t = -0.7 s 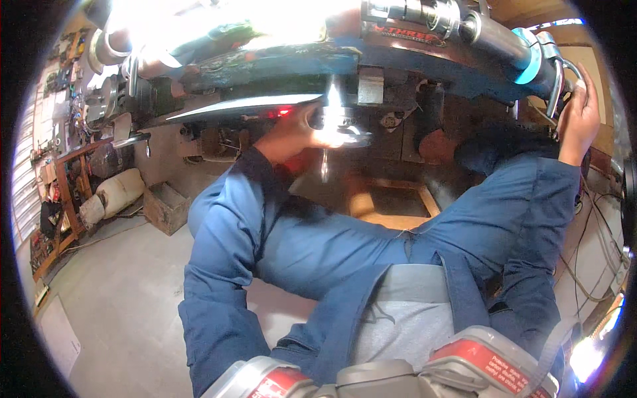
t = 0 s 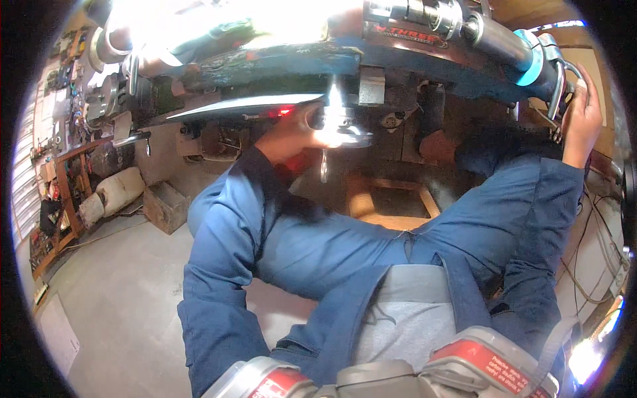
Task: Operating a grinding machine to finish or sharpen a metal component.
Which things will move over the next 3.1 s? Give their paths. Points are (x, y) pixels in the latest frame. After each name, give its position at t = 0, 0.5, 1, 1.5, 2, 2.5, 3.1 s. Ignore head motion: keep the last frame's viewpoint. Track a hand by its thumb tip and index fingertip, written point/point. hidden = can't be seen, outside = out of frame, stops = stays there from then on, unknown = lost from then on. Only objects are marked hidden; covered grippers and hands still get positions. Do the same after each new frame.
left hand: (338, 146)/(333, 107) (335, 145)/(336, 106) (334, 143)/(338, 110) (331, 142)/(334, 109) (330, 142)/(336, 107) (328, 140)/(333, 107) (320, 139)/(325, 106)
right hand: (578, 83)/(576, 67) (583, 89)/(583, 74) (585, 95)/(587, 81) (581, 83)/(579, 67) (577, 74)/(572, 61) (575, 67)/(567, 56) (576, 73)/(570, 62)

